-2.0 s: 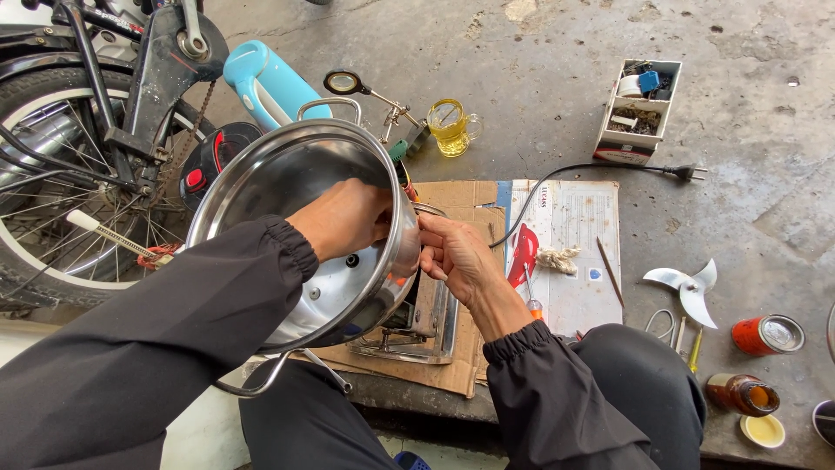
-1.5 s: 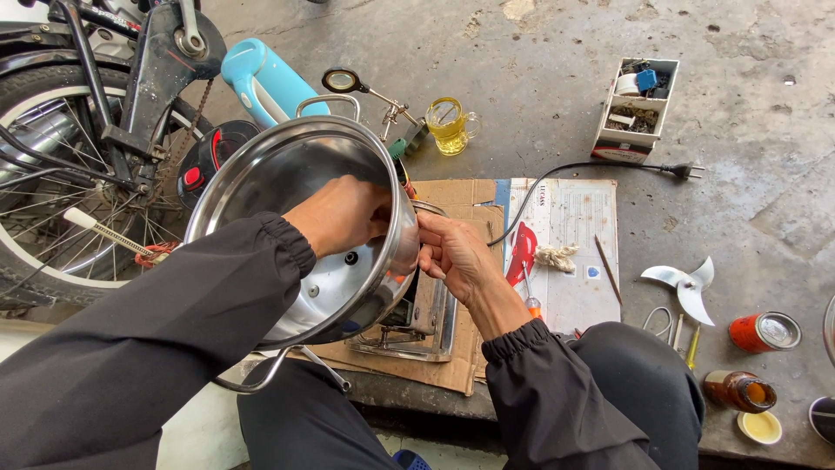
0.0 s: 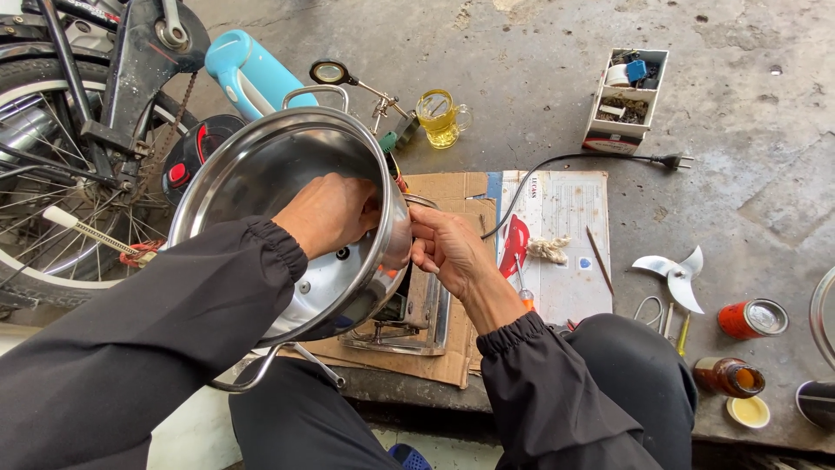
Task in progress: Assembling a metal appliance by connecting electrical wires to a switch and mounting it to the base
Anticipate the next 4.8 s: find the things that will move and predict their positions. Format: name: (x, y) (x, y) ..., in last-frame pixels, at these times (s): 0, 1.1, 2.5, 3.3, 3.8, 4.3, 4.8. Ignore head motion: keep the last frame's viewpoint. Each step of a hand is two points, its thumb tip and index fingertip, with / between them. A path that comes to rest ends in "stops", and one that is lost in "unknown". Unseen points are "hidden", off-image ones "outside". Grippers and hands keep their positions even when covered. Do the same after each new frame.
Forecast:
stained crumpled rag: (548, 249) (548, 249) (503, 291) (510, 301) (503, 316) (524, 306) hidden
left hand: (382, 217)/(369, 213) (351, 201)/(350, 196) (505, 307)/(520, 299) (489, 319)/(509, 303) (488, 321)/(510, 316) (492, 309)/(497, 318) (419, 413)/(459, 393)
right hand: (415, 205)/(403, 213) (425, 205)/(414, 212) (521, 306)/(513, 295) (520, 320)/(521, 304) (514, 335)/(502, 312) (534, 323)/(542, 316) (536, 283)/(552, 270)

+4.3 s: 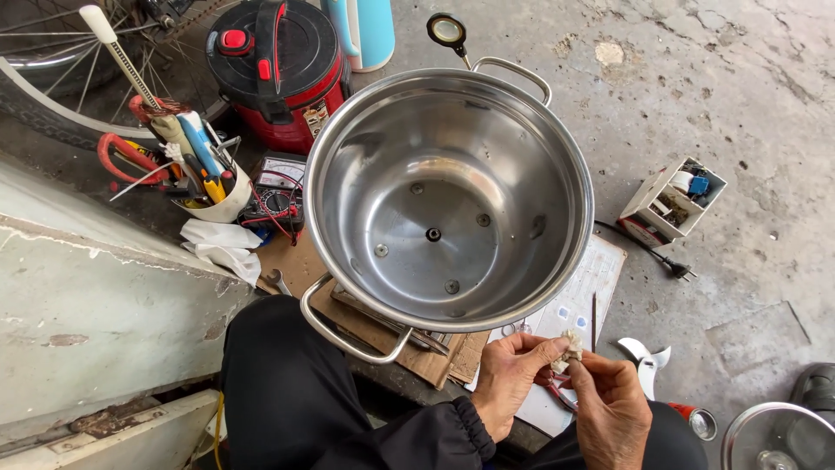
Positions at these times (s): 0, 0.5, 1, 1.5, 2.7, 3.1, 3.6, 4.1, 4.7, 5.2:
stainless steel pot on motor base: (449, 200) (449, 200) (453, 195) (480, 106) (503, 124) (499, 135) (486, 139) (488, 155) stops
stained crumpled rag: (568, 350) hidden hidden hidden (594, 262) stops
left hand: (561, 347)/(554, 354) (476, 422)/(496, 410) (308, 211)/(332, 185) (342, 98)/(375, 116) (362, 53)/(367, 101) (359, 54)/(361, 103) (333, 48)/(346, 120) (297, 91)/(323, 160) (343, 267)/(375, 331) (588, 336)/(554, 387)
right hand: (574, 370)/(583, 366) (587, 335)/(598, 328) (564, 284)/(561, 279) (606, 130)/(558, 148) (586, 114)/(583, 132) (589, 98)/(588, 118) (691, 99)/(695, 127) (725, 230)/(684, 250) outside/(740, 285) outside

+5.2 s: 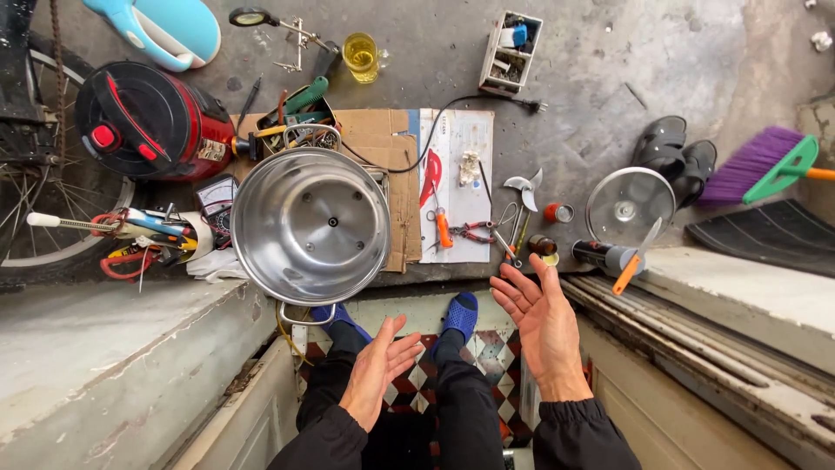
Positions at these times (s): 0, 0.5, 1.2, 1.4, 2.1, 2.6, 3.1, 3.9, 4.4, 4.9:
white tissue: hidden hidden hidden hidden hidden hidden hidden hidden (223, 258) (398, 281)
left hand: (386, 322)/(406, 322) (393, 325)/(395, 313) (295, 290)/(293, 287) (265, 267)/(261, 263) (239, 239)/(208, 246) (251, 242)/(230, 242) (256, 251)/(237, 254) (235, 248)/(236, 244) (242, 251)/(243, 247) (404, 301)/(402, 295)
right hand: (555, 271)/(531, 255) (533, 246)/(538, 227) (467, 190)/(477, 169) (481, 178)/(480, 178) (485, 163)/(479, 149) (495, 146)/(488, 139) (484, 152)/(479, 135) (494, 183)/(486, 169) (486, 188)/(479, 176) (435, 249)/(428, 242)

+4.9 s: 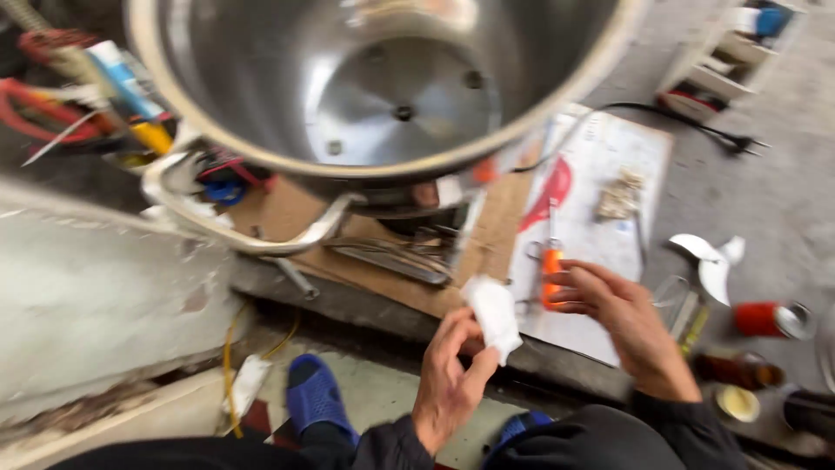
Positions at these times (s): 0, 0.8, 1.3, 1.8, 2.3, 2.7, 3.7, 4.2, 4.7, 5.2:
white tissue: (493, 315) (615, 300) (641, 292) (640, 277) (629, 252) (612, 263) (636, 293) (638, 296) (637, 292) (640, 302)
left hand: (495, 356)/(492, 345) (596, 337)/(588, 338) (591, 307)/(578, 300) (641, 266)/(643, 255) (610, 261)/(624, 263) (596, 274)/(602, 258) (641, 302)/(640, 282) (639, 294)/(644, 284) (627, 291)/(623, 282) (633, 310)/(626, 305)
right hand: (578, 275)/(556, 268) (661, 298)/(656, 291) (655, 287)/(655, 283) (684, 291)/(657, 289) (621, 279)/(620, 254) (604, 301)/(609, 265) (638, 301)/(630, 302) (630, 302)/(631, 302) (627, 308)/(629, 307) (644, 306)/(629, 294)

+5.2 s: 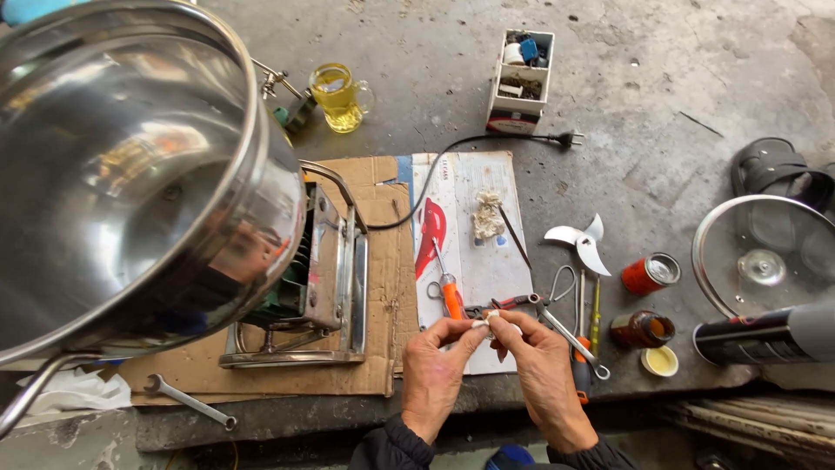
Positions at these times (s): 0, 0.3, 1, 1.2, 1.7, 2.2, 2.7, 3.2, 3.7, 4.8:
stained crumpled rag: (487, 217) (487, 217) (487, 217) (487, 217) (487, 217) (492, 204) (517, 196) (478, 198) (444, 202) (446, 235)
white tissue: (491, 324) (492, 334) (473, 312) (478, 313) (442, 315) (435, 328) (467, 318) (438, 333) hidden hidden
left hand: (484, 335)/(480, 332) (492, 347)/(491, 312) (477, 329)/(481, 313) (478, 325)/(494, 322) (436, 316)/(446, 313) (430, 334)/(432, 328) (458, 322)/(464, 312) (428, 320)/(437, 317) (417, 337)/(425, 325) (470, 301)/(435, 313)
right hand: (495, 326)/(484, 318) (499, 320)/(484, 322) (482, 335)/(473, 305) (482, 335)/(480, 321) (467, 319)/(456, 290) (496, 239)/(497, 217) (533, 211)/(520, 210) (489, 215)/(483, 212) (450, 214)/(444, 205) (460, 243)/(446, 230)

